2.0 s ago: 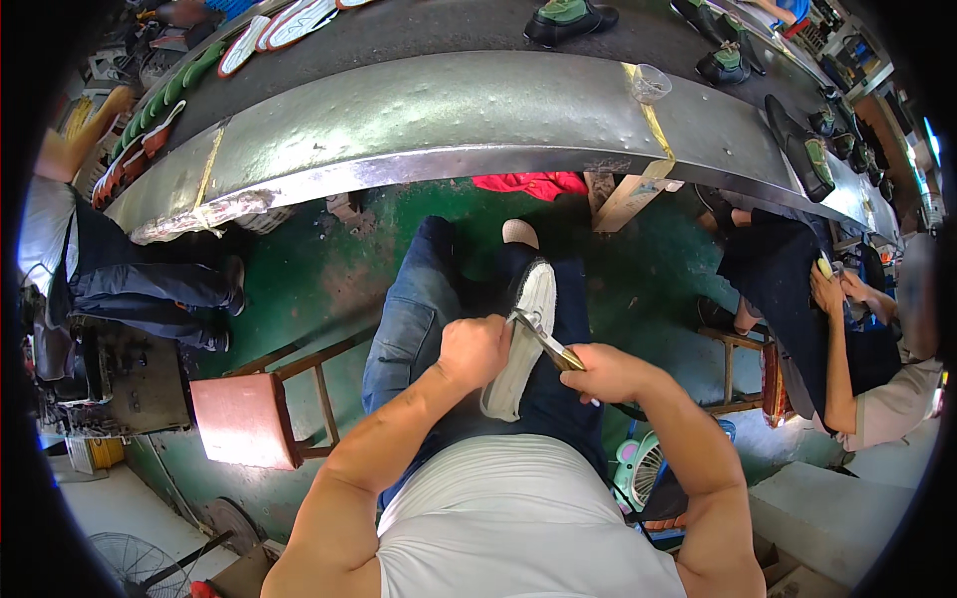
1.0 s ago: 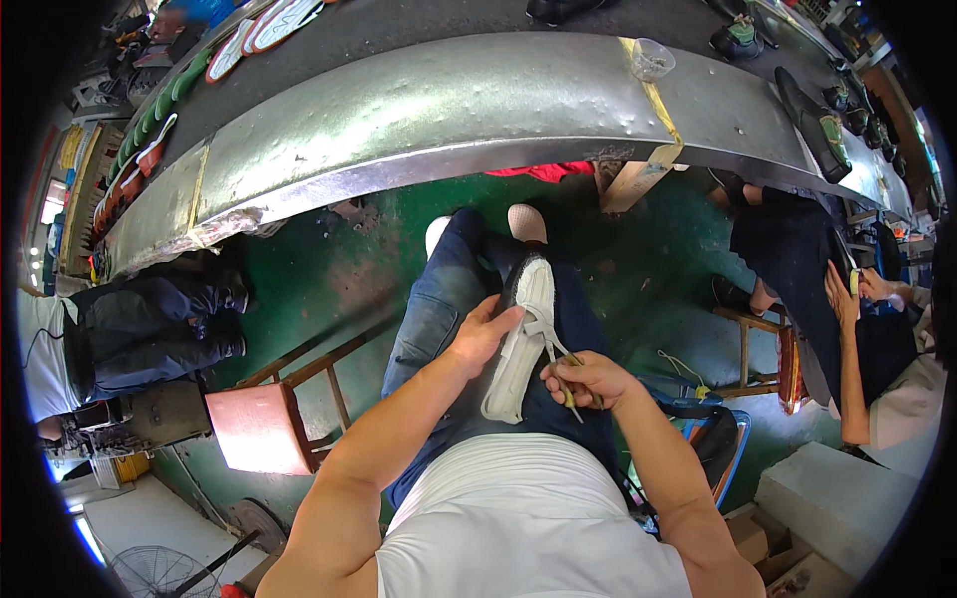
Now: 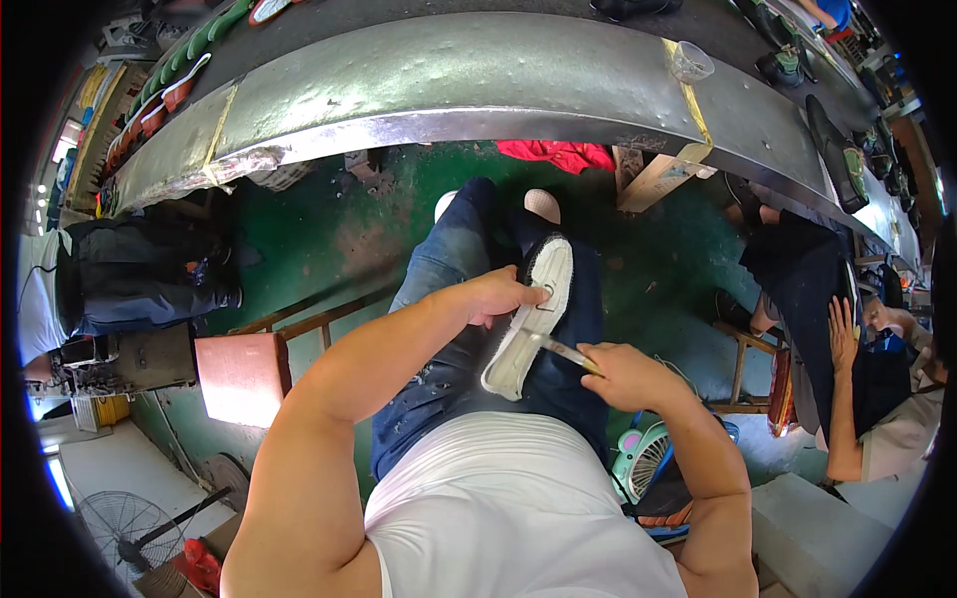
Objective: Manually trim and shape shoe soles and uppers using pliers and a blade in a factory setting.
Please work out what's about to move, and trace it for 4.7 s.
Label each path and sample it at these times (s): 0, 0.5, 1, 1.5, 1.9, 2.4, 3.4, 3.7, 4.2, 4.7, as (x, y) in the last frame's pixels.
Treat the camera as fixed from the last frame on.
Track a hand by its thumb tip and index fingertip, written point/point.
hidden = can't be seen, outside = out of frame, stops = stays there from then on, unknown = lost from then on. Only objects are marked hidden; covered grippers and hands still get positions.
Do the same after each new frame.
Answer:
metal lasting pliers: (562, 351) (560, 364) (555, 385) (573, 280) (566, 294) (607, 112) (548, 23) (549, 21) (543, 12) (576, 260)
black shoe with white sole: (528, 318) (542, 313) (538, 304) (532, 309) (528, 308) (388, 206) outside stops
orange shoe with white sole: hidden outside outside outside outside outside outside outside outside (378, 63)
orange shoe with white sole: hidden outside outside outside outside outside outside outside outside (312, 67)
left hand: (551, 294)/(526, 285) (552, 296)/(521, 268) (549, 327)/(515, 269) (523, 346)/(496, 285) (529, 330)/(499, 279) (380, 148)/(391, 149) outside outside outside (327, 185)/(301, 144)
right hand: (583, 373)/(584, 357) (575, 388)/(584, 377) (573, 410)/(583, 401) (573, 319)/(578, 334) (575, 311)/(582, 328) (611, 136)/(631, 114) (565, 40)/(582, 24) (563, 36)/(582, 23) (558, 30)/(576, 15) (569, 292)/(594, 272)

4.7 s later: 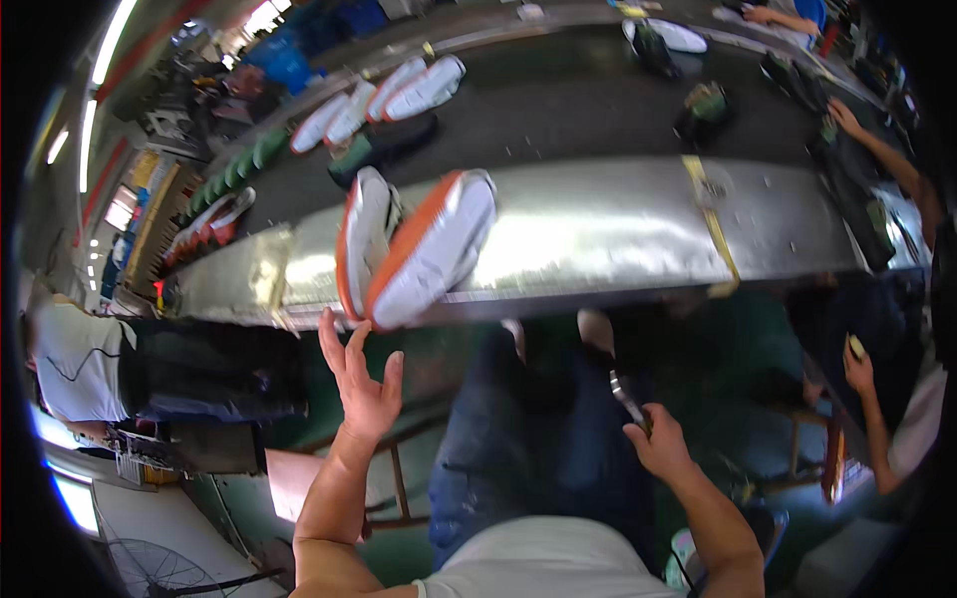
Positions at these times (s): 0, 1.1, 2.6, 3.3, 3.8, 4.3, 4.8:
metal lasting pliers: (628, 402) (706, 503) (658, 462) (665, 422) (670, 451) (580, 483) (574, 465)
orange shoe with white sole: (434, 248) (434, 248) (450, 241) (588, 479) (567, 470) (537, 485) (535, 485)
left hand: (404, 362)/(376, 329) (473, 550)/(464, 537) (464, 255)/(414, 232) (614, 474)/(599, 424) (579, 450)/(571, 391) (536, 451)/(535, 409) (532, 452)/(534, 413)
right hand: (623, 432)/(644, 410) (696, 524)/(714, 510) (648, 492)/(648, 483) (644, 457)/(655, 435) (658, 483)/(655, 463) (579, 510)/(570, 502) (596, 495)/(603, 478)

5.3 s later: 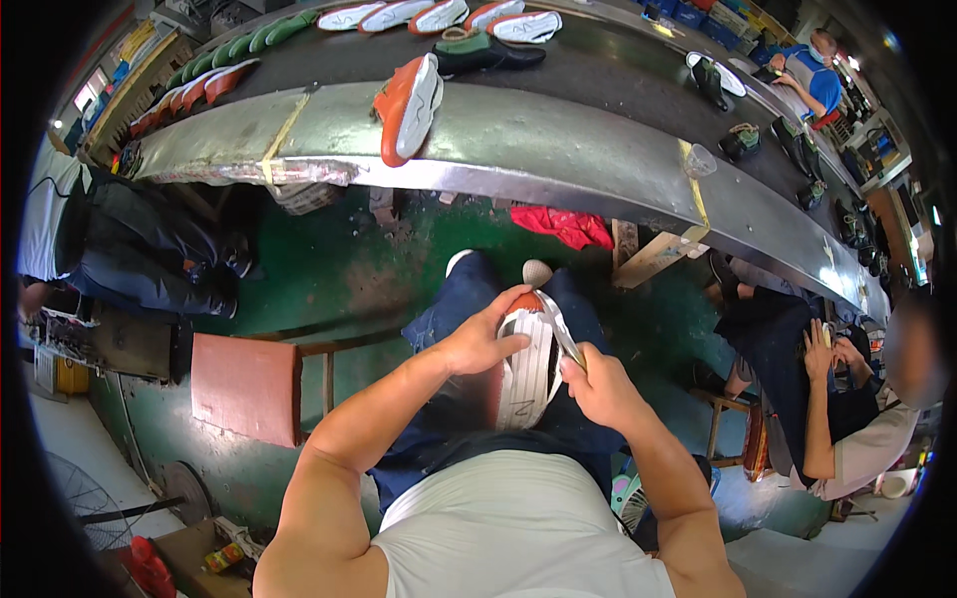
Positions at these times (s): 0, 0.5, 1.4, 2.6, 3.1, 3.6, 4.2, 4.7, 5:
metal lasting pliers: (561, 330) (585, 380) (557, 401) (588, 353) (622, 386) (620, 383) (584, 389) (560, 385) (567, 381)
orange shoe with white sole: (525, 363) (551, 365) (560, 356) (559, 360) (581, 329) (575, 346) (548, 366) stops
left hand: (526, 335)/(529, 289) (521, 372)/(539, 343) (521, 349)/(522, 349) (534, 383)/(520, 349) (534, 366)/(571, 308) (598, 310)/(595, 291) (526, 338)/(542, 351) (532, 351)/(533, 341) (549, 357)/(538, 333)
right hand: (562, 367)/(572, 361) (566, 390)/(568, 377) (570, 426)/(576, 415) (593, 377)/(599, 375) (602, 416)/(605, 404) (604, 409)/(603, 405) (596, 419)/(595, 389) (567, 410)/(572, 400) (567, 410)/(562, 407)

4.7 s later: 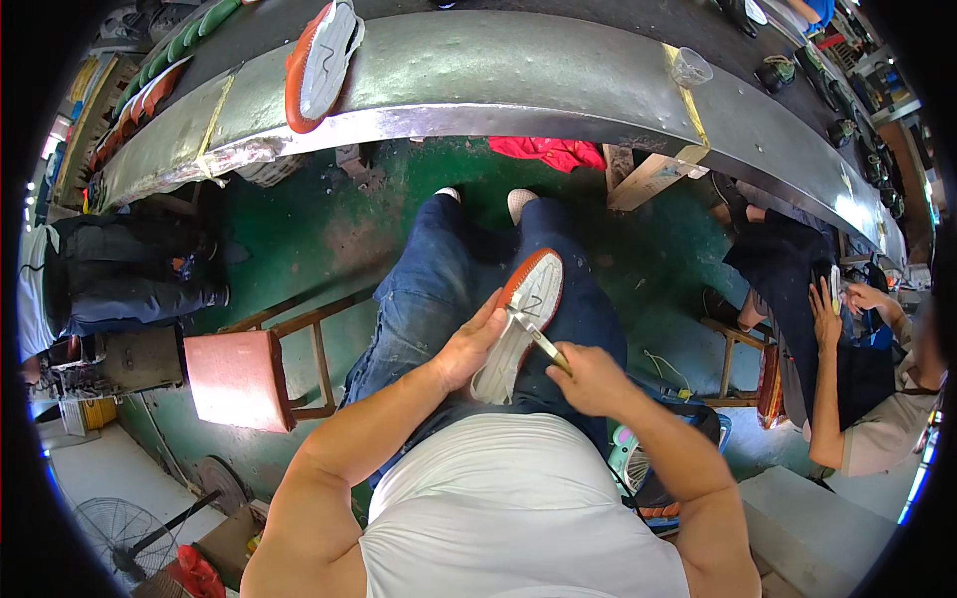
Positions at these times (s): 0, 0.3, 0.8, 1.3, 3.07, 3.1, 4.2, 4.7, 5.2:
metal lasting pliers: (541, 342) (550, 335) (591, 336) (552, 322) (570, 334) (571, 335) (579, 328) (506, 345) (520, 343)
orange shoe with white sole: (517, 326) (524, 321) (528, 324) (523, 326) outside outside outside stops
orange shoe with white sole: (321, 64) (321, 64) (321, 64) (321, 64) (321, 64) (321, 64) (382, 196) (462, 324) (461, 326)
left hand: (502, 308)/(509, 291) (524, 312)/(514, 282) (529, 327)/(550, 295) (526, 319)/(518, 289) outside outside (366, 115)/(382, 100) (450, 292)/(449, 245) (451, 283)/(458, 244)
right hand: (550, 371)/(557, 358) (552, 369)/(548, 365) (596, 350)/(583, 364) (564, 352)/(573, 359) (581, 348)/(564, 362) (581, 348)/(564, 361) (576, 352)/(569, 355) (512, 392)/(507, 363) (524, 379)/(513, 367)

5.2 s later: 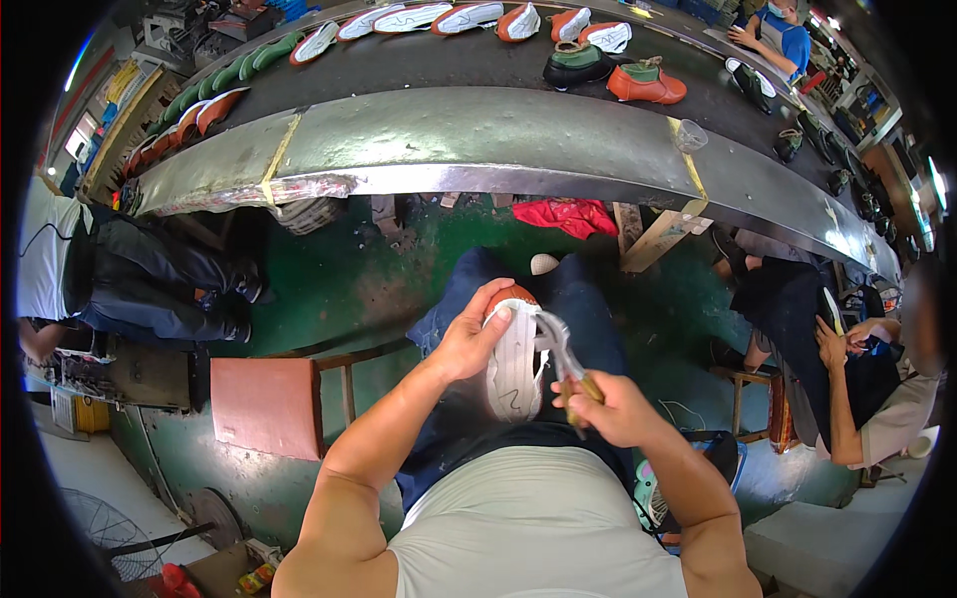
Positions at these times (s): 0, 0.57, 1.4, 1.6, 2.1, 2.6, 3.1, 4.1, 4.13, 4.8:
metal lasting pliers: (568, 363) (563, 355) (557, 356) (575, 363) (589, 321) (602, 353) (582, 373) (579, 345) (580, 347) (588, 335)
orange shoe with white sole: (513, 354) (518, 356) (524, 358) (524, 355) (539, 351) (554, 355) (568, 355) (564, 346) stops
left hand: (512, 312)/(514, 282) (519, 318)/(522, 284) (523, 322)/(527, 289) (524, 315)/(528, 286) (525, 335)/(539, 281) (533, 369)/(551, 333) (549, 396)/(540, 338) (536, 338)/(536, 323) (539, 339)/(537, 323) (556, 369)/(566, 334)
right hand: (573, 392)/(561, 385) (563, 381)/(557, 378) (574, 384)/(578, 368) (586, 396)/(584, 386) (558, 363)/(582, 349) (587, 374)/(596, 365) (601, 393)/(601, 363) (592, 372)/(597, 352) (591, 373)/(597, 353) (591, 350)/(603, 352)

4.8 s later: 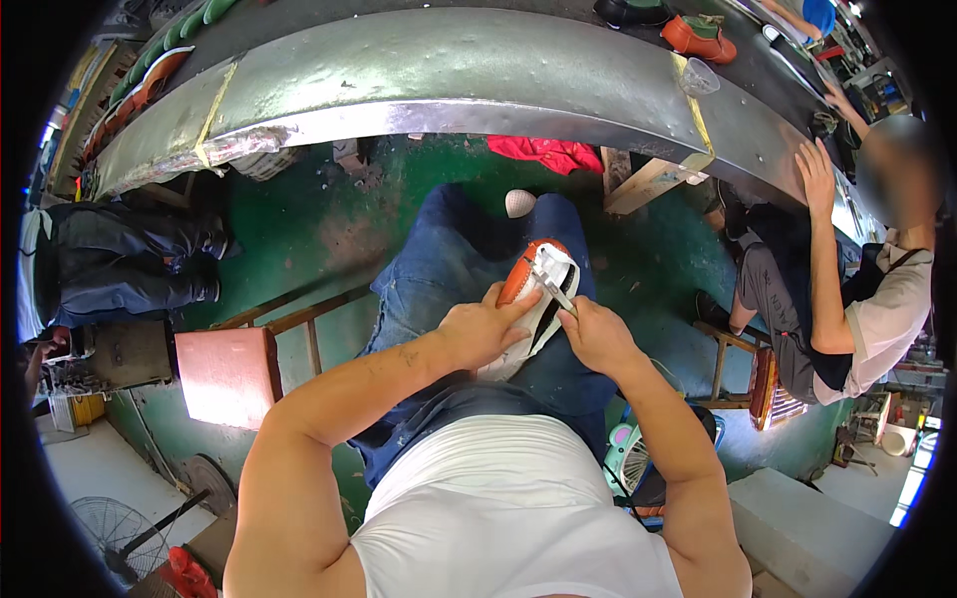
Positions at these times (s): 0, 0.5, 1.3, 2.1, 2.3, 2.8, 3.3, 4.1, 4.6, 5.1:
metal lasting pliers: (558, 295) (542, 322) (610, 330) (555, 320) (540, 326) (583, 337) (584, 309) (546, 371) (550, 380) (542, 343)
orange shoe with white sole: (529, 308) (531, 311) (528, 284) (522, 318) (514, 312) (523, 315) (516, 317) (528, 319) stops
left hand: (521, 333)/(534, 292) (510, 347)/(498, 298) (558, 259)/(545, 209) (507, 288)/(505, 291) (507, 280)/(520, 276) (544, 296)/(534, 279) (542, 303)/(527, 287) (535, 331)/(524, 283) (515, 355)/(501, 301) (514, 371)/(496, 307)
right hand: (561, 313)/(575, 315) (551, 349)/(562, 348) (596, 360)/(593, 349) (566, 353)/(576, 352) (540, 356)/(549, 354) (592, 361)/(578, 363) (588, 338)/(595, 345) (570, 395)/(576, 386) (584, 395)/(587, 388) (552, 376)/(567, 373)

